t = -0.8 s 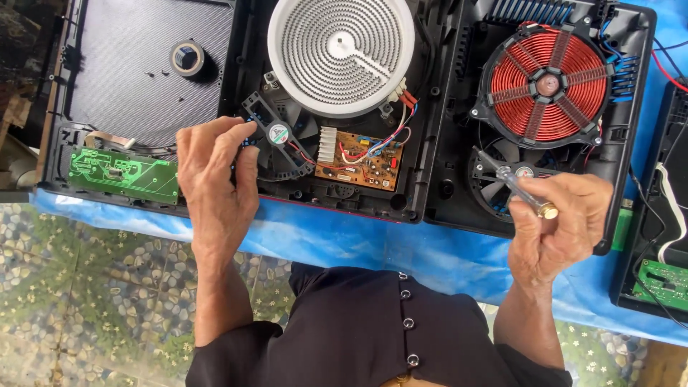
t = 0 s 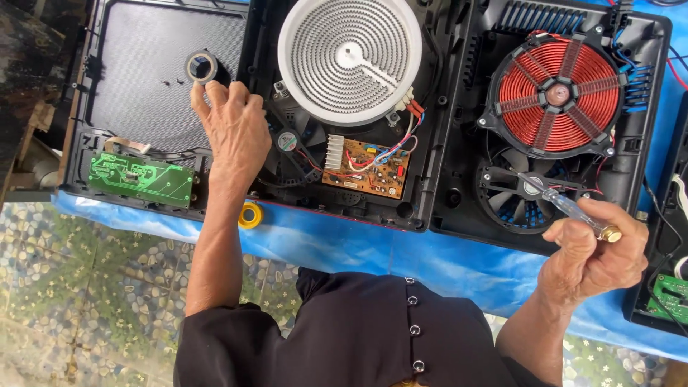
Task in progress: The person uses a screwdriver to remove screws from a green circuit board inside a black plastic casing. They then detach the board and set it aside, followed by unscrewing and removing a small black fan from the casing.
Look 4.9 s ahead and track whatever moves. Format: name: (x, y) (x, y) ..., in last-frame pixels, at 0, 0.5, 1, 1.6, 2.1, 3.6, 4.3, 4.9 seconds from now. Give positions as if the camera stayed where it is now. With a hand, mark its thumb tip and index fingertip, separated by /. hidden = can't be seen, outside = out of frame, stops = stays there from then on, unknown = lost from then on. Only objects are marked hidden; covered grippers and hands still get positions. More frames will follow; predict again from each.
clear screwdriver with brass cap: (570, 207) (561, 207) (554, 203) (550, 201) (547, 200) (433, 116) (410, 98) (385, 104)
small black fan with bracket: (287, 142) (287, 142) (281, 145) (295, 155) (317, 181) (376, 152) (391, 168) (357, 171)
left hand: (248, 110)/(253, 111) (256, 109)/(254, 104) (248, 115)/(243, 110) (271, 136)/(280, 116) (316, 205)/(330, 185) (407, 142)/(379, 116) (347, 152)/(348, 120) (325, 166)/(335, 145)
right hand: (584, 223)/(591, 203) (577, 220)/(583, 201) (572, 218)/(577, 199) (567, 213)/(571, 195) (563, 210)/(565, 192) (413, 124)/(412, 122) (402, 113)/(400, 119) (369, 124)/(369, 126)

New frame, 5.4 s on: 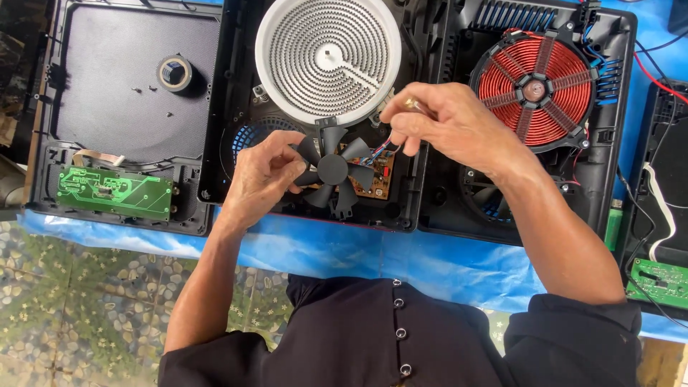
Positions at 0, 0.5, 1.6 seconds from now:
clear screwdriver with brass cap: (402, 123) (493, 137) (619, 170)
left hand: (299, 165)/(309, 144) (296, 162)/(306, 141) (282, 157)/(279, 124)
right hand: (392, 122)/(383, 122) (465, 147)/(450, 145) (597, 158)/(579, 143)

